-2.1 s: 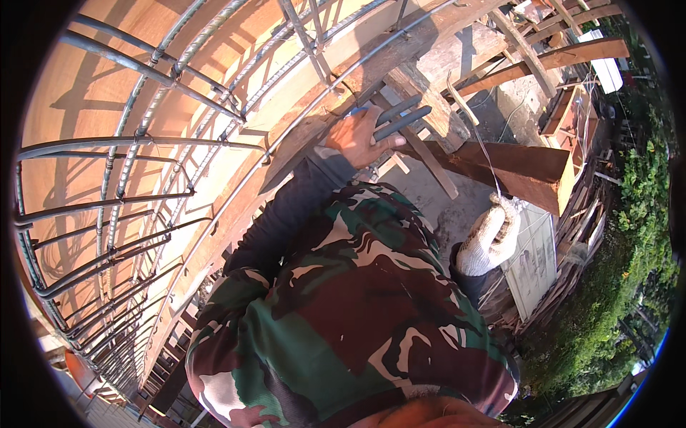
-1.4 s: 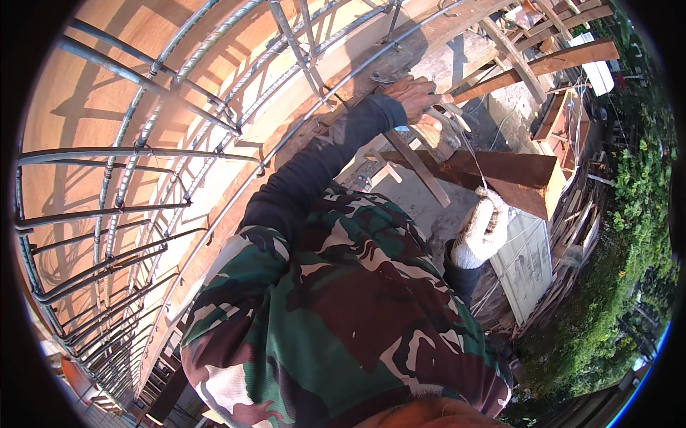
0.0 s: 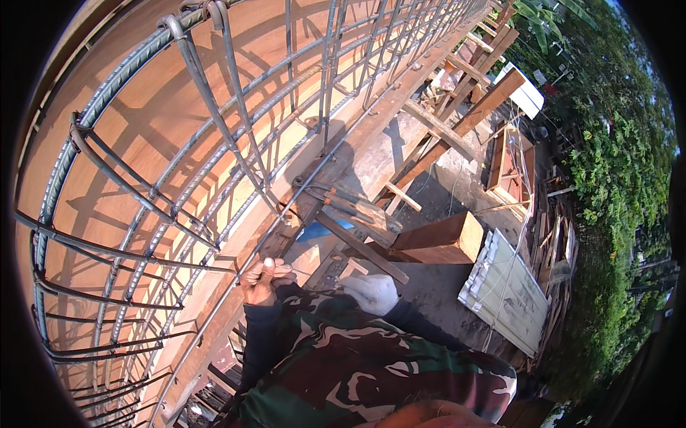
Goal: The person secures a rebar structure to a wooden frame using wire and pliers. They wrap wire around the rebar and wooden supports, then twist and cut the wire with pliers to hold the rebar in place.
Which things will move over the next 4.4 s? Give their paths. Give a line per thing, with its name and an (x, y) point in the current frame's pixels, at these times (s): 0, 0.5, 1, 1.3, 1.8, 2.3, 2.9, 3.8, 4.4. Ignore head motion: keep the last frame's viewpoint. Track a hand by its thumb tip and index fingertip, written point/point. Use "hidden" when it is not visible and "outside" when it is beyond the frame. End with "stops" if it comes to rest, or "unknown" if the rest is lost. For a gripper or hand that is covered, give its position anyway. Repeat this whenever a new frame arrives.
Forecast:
length of thin tie wire: (305, 275) (299, 287) (267, 294) (260, 294) (257, 290) (253, 281) (241, 271) stops
left hand: (269, 258)/(280, 262) (292, 283)/(298, 285) (254, 296)/(258, 301) (241, 296)/(247, 303) (238, 290)/(239, 288) (225, 287)/(222, 281) (234, 292)/(225, 284) (239, 294)/(224, 284) (248, 290)/(228, 275)
right hand: (348, 290)/(344, 282) (314, 305)/(305, 289) (285, 297)/(279, 290) (282, 294)/(275, 286) (278, 291)/(275, 287) (293, 277)/(288, 272) (268, 259)/(252, 254) (246, 260)/(235, 260) (250, 267)/(240, 260)

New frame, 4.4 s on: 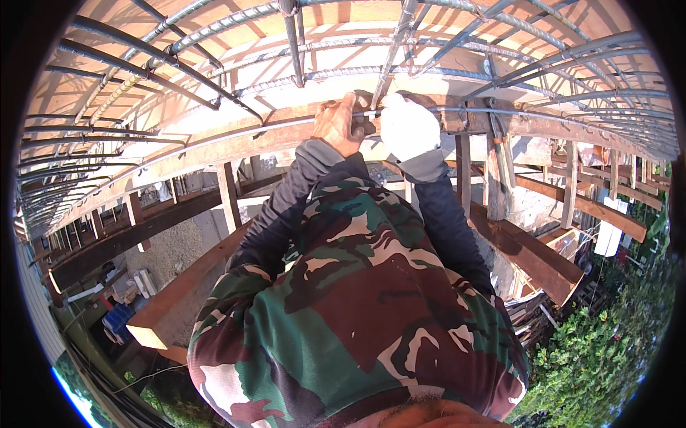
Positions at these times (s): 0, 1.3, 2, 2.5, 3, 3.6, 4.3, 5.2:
length of thin tie wire: (370, 111) (376, 123) (375, 156) (382, 170) (380, 135) (373, 117) stops
left hand: (359, 131)/(356, 101) (358, 140)/(353, 134) (366, 161)/(372, 160) (361, 171)/(364, 167) (352, 142)/(357, 124) (347, 107)/(337, 103) (362, 111)/(369, 104) (370, 126)/(377, 106)
right hand: (391, 116)/(391, 102) (402, 109)/(401, 87) (393, 183)/(386, 160) (412, 190)/(403, 169) (398, 154)/(397, 143) (390, 135)/(392, 129) (388, 132)/(394, 131) (390, 137)/(391, 115)

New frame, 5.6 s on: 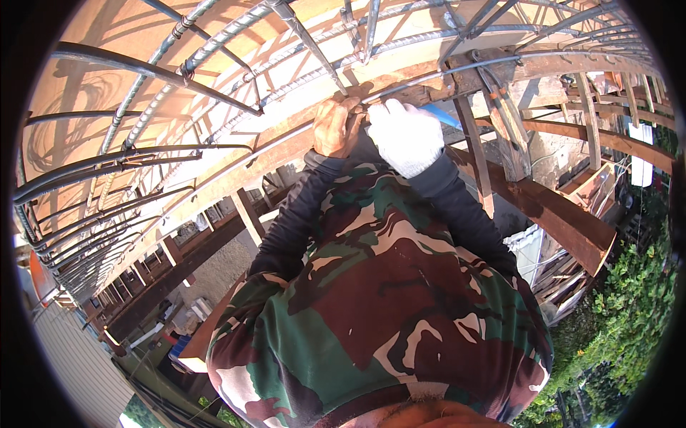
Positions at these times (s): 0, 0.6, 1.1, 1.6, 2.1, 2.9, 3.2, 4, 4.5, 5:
metal pliers with grey and orange handles: (498, 95) (498, 95) (498, 95) (498, 95) (498, 95) (482, 104) (482, 109) (422, 145) (410, 135) (411, 132)
length of thin tie wire: (361, 110) (364, 112) (360, 118) (362, 121) (367, 124) (374, 125) stops
left hand: (358, 112)/(356, 99) (359, 112)/(350, 109) (355, 114)/(348, 110) (350, 117)/(356, 109) (353, 115)/(359, 108) (374, 142)/(382, 136) (379, 130)/(393, 130) stops
right hand: (378, 129)/(379, 112) (380, 122)/(381, 106) (380, 150)/(376, 140) (465, 225)/(463, 218) (500, 126)/(522, 116) (475, 126)/(486, 127) (474, 131)/(485, 132) (451, 175)/(451, 153) (451, 164)/(445, 132) (447, 159)/(445, 142)

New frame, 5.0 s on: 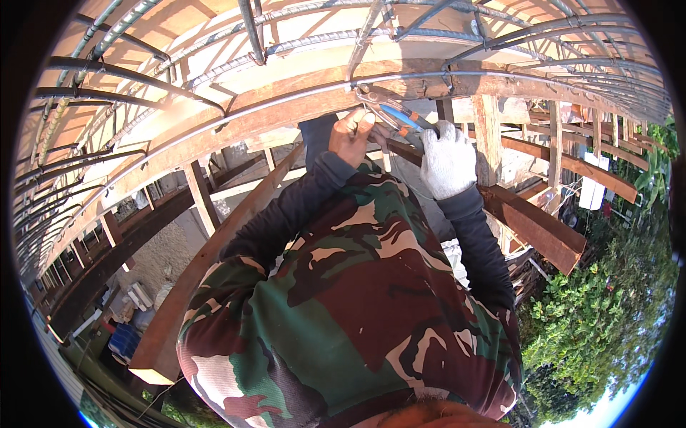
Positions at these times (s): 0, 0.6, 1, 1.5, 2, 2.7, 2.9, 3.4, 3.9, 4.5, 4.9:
metal pliers with grey and orange handles: (405, 122) (383, 147) (383, 132) (386, 137) (392, 137) (387, 136) (390, 136) (387, 137) (385, 142) (422, 147) (442, 152)
length of thin tie wire: (364, 107) (361, 103) (353, 100) (351, 99) (352, 97) (347, 97) (348, 97) (346, 94) (346, 95) (416, 99) (434, 105)
left hand: (372, 116)/(378, 122) (375, 102)/(384, 118) (375, 97)/(378, 120) (378, 98)/(378, 124) (379, 105)/(392, 120) (376, 95)/(390, 119) (381, 101)/(392, 120) (380, 101)/(378, 126) (381, 109)/(368, 133) (402, 106)/(424, 125) (429, 113)/(440, 130)
right hand: (429, 156)/(430, 138) (397, 165)/(380, 163) (381, 174)/(398, 148) (385, 179)/(391, 160) (399, 173)/(387, 176) (386, 176)/(407, 149) (390, 169)/(406, 152) (395, 167)/(383, 164) (374, 173)/(382, 185) (409, 169)/(392, 167) (420, 176)/(404, 168)

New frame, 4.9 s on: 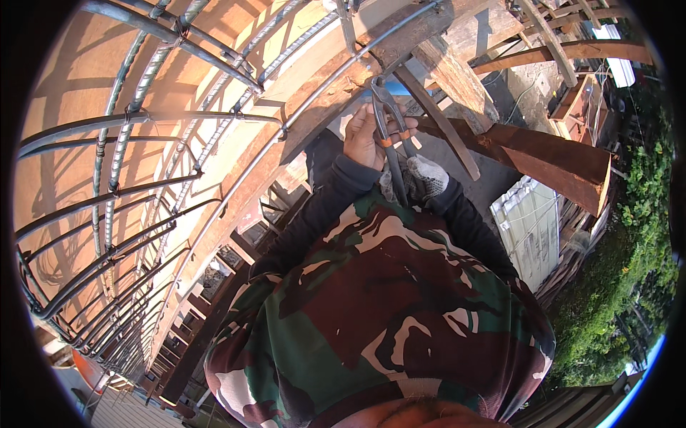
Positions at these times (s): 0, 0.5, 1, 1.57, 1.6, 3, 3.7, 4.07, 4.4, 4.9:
metal pliers with grey and orange handles: (393, 137) (403, 137) (472, 100) (424, 42) (423, 42) (409, 42) stops
length of thin tie wire: (367, 94) (374, 94) (345, 93) (285, 129) (284, 131) (293, 120) (257, 210) (253, 226) (280, 160) (231, 183)
left hand: (366, 104)/(389, 112) (374, 101)/(385, 114) (338, 101)/(352, 116) (280, 138)/(298, 145) (280, 140)/(297, 147) (294, 127)/(312, 132) (181, 226)/(207, 232) (143, 279)/(172, 281) (229, 175)/(245, 165) (238, 191)/(239, 183)
right hand: (404, 162)/(388, 160) (393, 171)/(390, 136) (456, 111)/(442, 99) (410, 39)/(426, 32) (411, 38)/(424, 31) (391, 48)/(439, 39) (326, 203)/(320, 194) (365, 187)/(365, 181) (365, 131)/(349, 110) (264, 186)/(247, 178)

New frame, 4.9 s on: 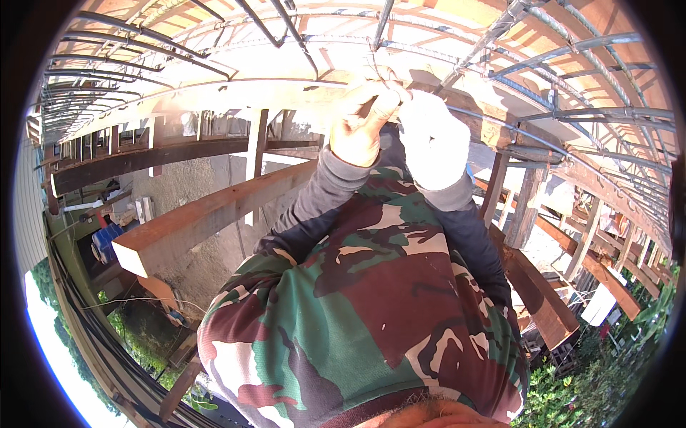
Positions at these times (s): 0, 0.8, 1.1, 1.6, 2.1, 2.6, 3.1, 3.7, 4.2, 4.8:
length of thin tie wire: (392, 88) (361, 89) (349, 85) (371, 87) (372, 76) (373, 78) (367, 65) (367, 69) (360, 75) (356, 72)
left hand: (396, 100)/(401, 97) (354, 92)/(352, 84) (334, 83)/(333, 71) (300, 96)/(282, 73) (293, 99)/(288, 74) (315, 95)/(326, 68) (324, 88)/(327, 69) (336, 89)/(330, 72) stops
right hand: (408, 121)/(403, 100) (392, 111)/(382, 96) (381, 105)/(368, 91) (388, 96)/(382, 82) (384, 94)/(380, 82) (390, 91)/(385, 78) (400, 92)/(398, 82) (391, 83)/(385, 71) (391, 86)/(386, 75) (385, 84)/(383, 72)

